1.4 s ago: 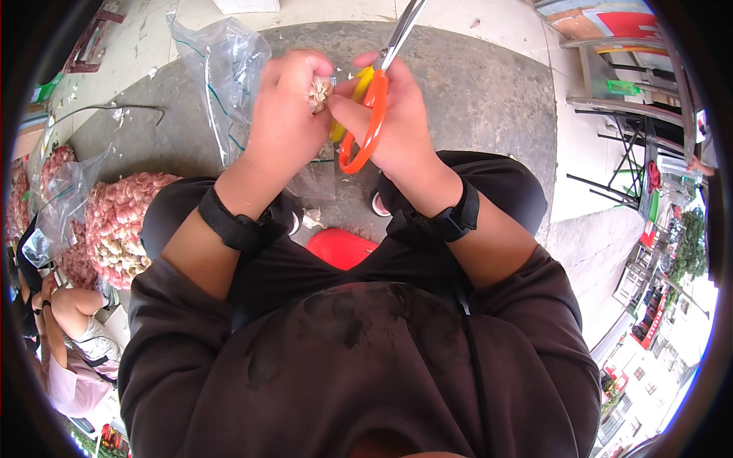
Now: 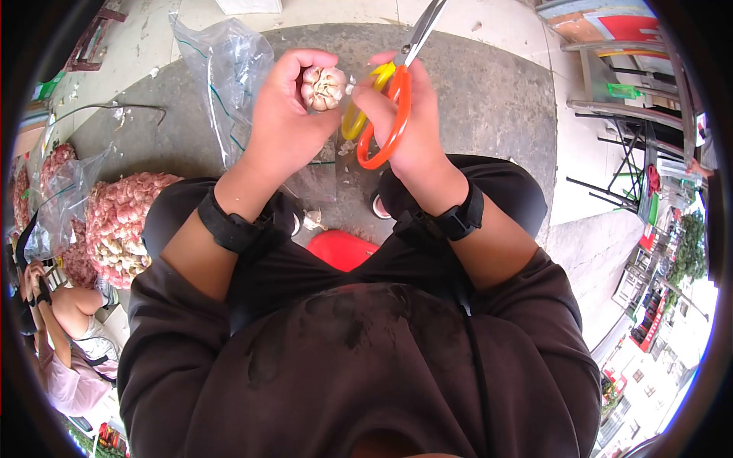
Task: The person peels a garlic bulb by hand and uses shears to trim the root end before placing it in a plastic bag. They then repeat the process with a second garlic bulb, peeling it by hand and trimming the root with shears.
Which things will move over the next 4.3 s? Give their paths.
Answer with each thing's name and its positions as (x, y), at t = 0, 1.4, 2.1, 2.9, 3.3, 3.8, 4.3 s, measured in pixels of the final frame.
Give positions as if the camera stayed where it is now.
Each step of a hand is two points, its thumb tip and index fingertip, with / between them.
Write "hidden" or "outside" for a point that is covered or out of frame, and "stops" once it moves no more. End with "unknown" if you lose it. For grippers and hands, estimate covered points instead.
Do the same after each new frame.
small peeled white garlic bulb: (323, 87) (264, 56) (269, 61) (268, 62) (270, 64) (271, 69) (271, 61)
orange and yellow handled shears: (393, 80) (379, 97) (379, 98) (380, 97) (380, 98) (377, 105) (381, 95)
left hand: (336, 110)/(334, 59) (271, 79)/(269, 28) (280, 81)/(277, 34) (283, 84)/(274, 37) (283, 83)/(275, 39) (284, 84)/(277, 47) (276, 84)/(275, 36)
right hand: (355, 93)/(376, 63) (361, 138)/(371, 70) (366, 130)/(375, 75) (369, 126)/(376, 74) (369, 127)/(378, 75) (366, 128)/(378, 85) (368, 120)/(379, 71)

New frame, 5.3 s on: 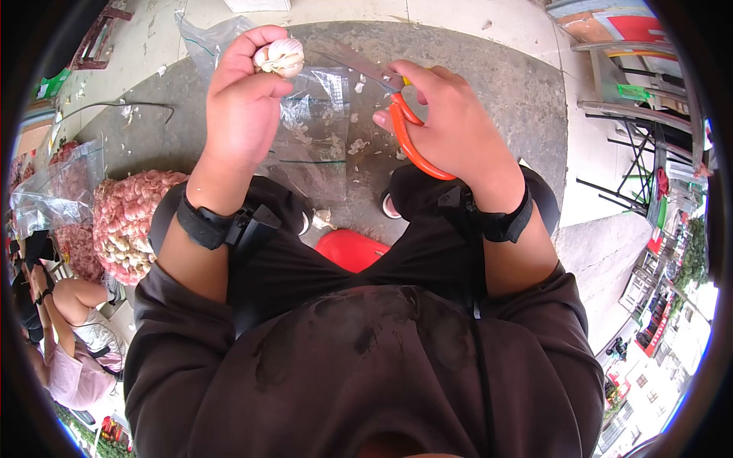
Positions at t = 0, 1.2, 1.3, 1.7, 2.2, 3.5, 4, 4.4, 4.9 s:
small peeled white garlic bulb: (279, 57) (322, 99) (311, 95) (294, 79) (326, 65) (309, 82) (322, 85) (337, 94) hidden
orange and yellow handled shears: (397, 96) (371, 107) (366, 116) (369, 136) (364, 139) hidden hidden (365, 148) (365, 148)
clear plastic zip bag: (312, 135) (312, 135) (312, 135) (312, 135) (312, 135) (358, 163) (340, 148) (331, 132) (311, 126)
left hand: (280, 81)/(284, 30) (323, 75)/(330, 80) (307, 74)/(319, 73) (278, 86)/(292, 51) (320, 81)/(341, 39) (318, 91)/(311, 47) (338, 121)/(312, 56) (250, 93)/(259, 54) (167, 114)/(162, 74)
right hand: (383, 118)/(393, 70) (358, 114)/(375, 99) (357, 125)/(370, 116) (364, 141)/(378, 129) (351, 153)/(358, 151) (299, 118)/(304, 58) (305, 113)/(309, 74) (331, 119)/(321, 82) (384, 56)/(414, 7)

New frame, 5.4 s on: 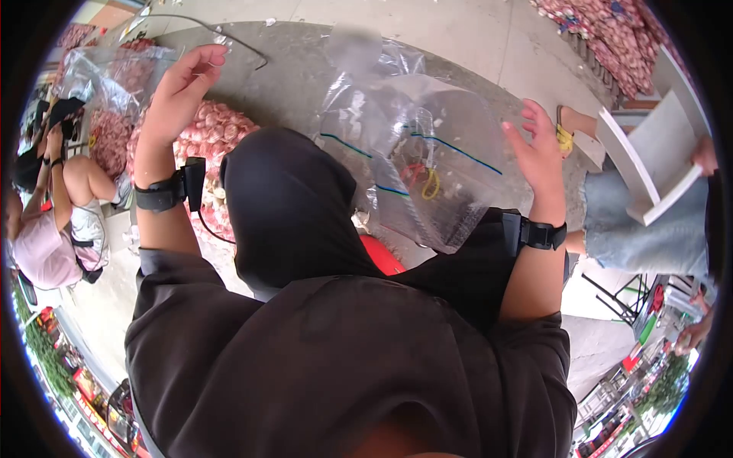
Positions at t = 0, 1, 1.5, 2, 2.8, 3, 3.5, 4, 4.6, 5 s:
large garlic bulb with brownish skin: hidden hidden (209, 53) (559, 165) (494, 117) (495, 111) (477, 107) (482, 120) (472, 116) (460, 126)
left hand: (213, 70)/(221, 51) (228, 174)/(207, 176) (227, 65)/(215, 36) (565, 206)/(585, 139) (504, 147)/(508, 103) (503, 131)/(498, 91) (497, 98)/(486, 109) (493, 94)/(494, 119) (500, 117)/(486, 111) (488, 106)/(478, 126)
right hand: (508, 124)/(523, 103) (474, 138)/(476, 121) outside (605, 368)/(600, 371) (519, 114)/(515, 118) (511, 117)/(498, 129) (473, 131)/(476, 129) (489, 134)/(495, 135) (475, 140)/(470, 141) (470, 135)/(462, 147)

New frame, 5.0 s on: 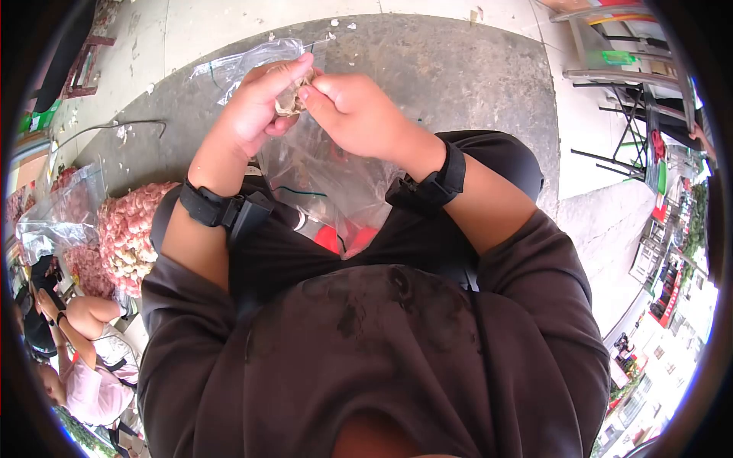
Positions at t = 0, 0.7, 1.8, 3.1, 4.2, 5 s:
large garlic bulb with brownish skin: (291, 93) (305, 74) (299, 67) (316, 72) (321, 78) (317, 80)
left hand: (303, 52)/(317, 76) (295, 36)/(321, 64) (286, 36)/(305, 52) (309, 78)/(319, 51) (312, 71)/(323, 43) (327, 87)/(324, 62)
right hand: (303, 94)/(311, 109) (321, 78)/(331, 89) (328, 74)/(328, 41) (351, 65)/(350, 52) (330, 92)/(328, 61) (341, 66)/(345, 63)

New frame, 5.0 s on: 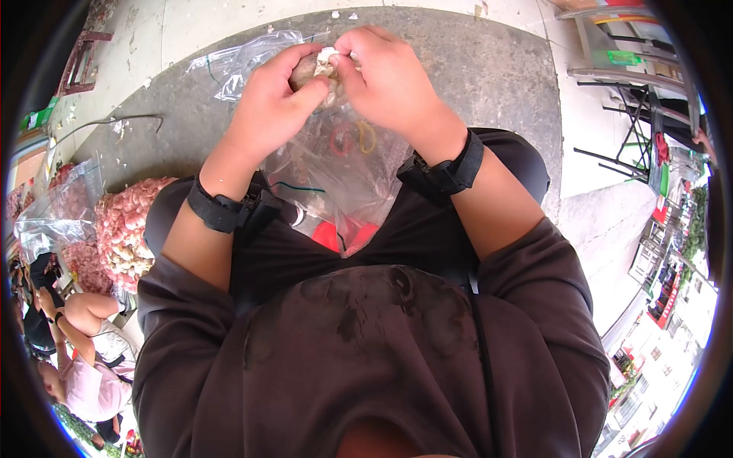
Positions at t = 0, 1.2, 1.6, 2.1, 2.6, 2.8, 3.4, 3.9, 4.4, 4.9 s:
large garlic bulb with brownish skin: (314, 73) (312, 73) (311, 74) (306, 77) (311, 81) (306, 80) (306, 85) (294, 101) (291, 83) (306, 90)
left hand: (325, 80)/(322, 54) (324, 82)/(306, 62) (321, 82)/(309, 64) (315, 87)/(304, 63) (323, 89)/(318, 66) (335, 71)/(326, 73) (326, 70)/(318, 86) (311, 62)/(311, 83) (281, 47)/(305, 55) (319, 55)/(319, 65)
right hand: (340, 58)/(343, 54) (334, 76)/(342, 67) (338, 74)/(346, 67) (332, 82)/(339, 74) (340, 93)/(348, 94) (330, 88)/(341, 94) (315, 105)/(338, 116) (313, 101)/(321, 122) (325, 85)/(336, 79) (322, 77)/(322, 66)

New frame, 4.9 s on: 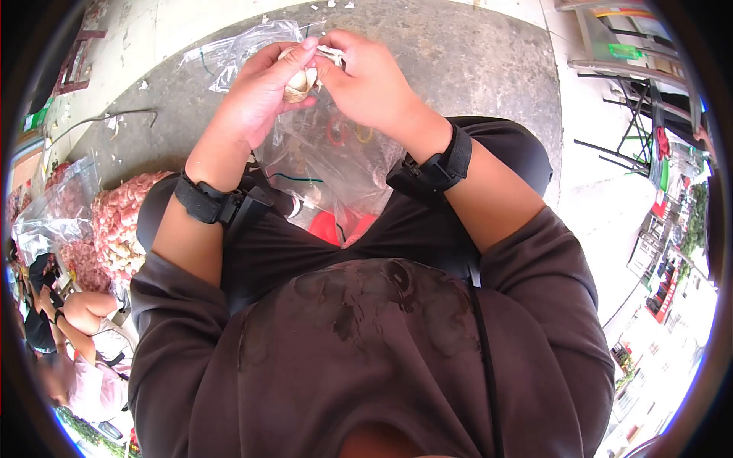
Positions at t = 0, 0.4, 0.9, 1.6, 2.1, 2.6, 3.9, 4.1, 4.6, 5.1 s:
large garlic bulb with brownish skin: (299, 76) (296, 69) (282, 67) (283, 65) (281, 59) (298, 45) (281, 60) (283, 59) (289, 61) (298, 64)
left hand: (312, 39)/(313, 50) (306, 42)/(312, 41) (267, 34)/(297, 44) (271, 33)/(303, 44) (251, 38)/(294, 47) (275, 24)/(300, 41) (269, 43)/(292, 41) (273, 43)/(291, 35) (289, 55)/(298, 37) (311, 74)/(300, 46)
right hand: (316, 62)/(316, 51) (324, 50)/(321, 39) (361, 7)/(374, 1) (362, 16)/outside (297, 79)/(294, 38) (299, 69)/(309, 47) (322, 43)/(322, 41) (301, 62)/(315, 50) (309, 67)/(318, 68) (317, 69)/(322, 72)

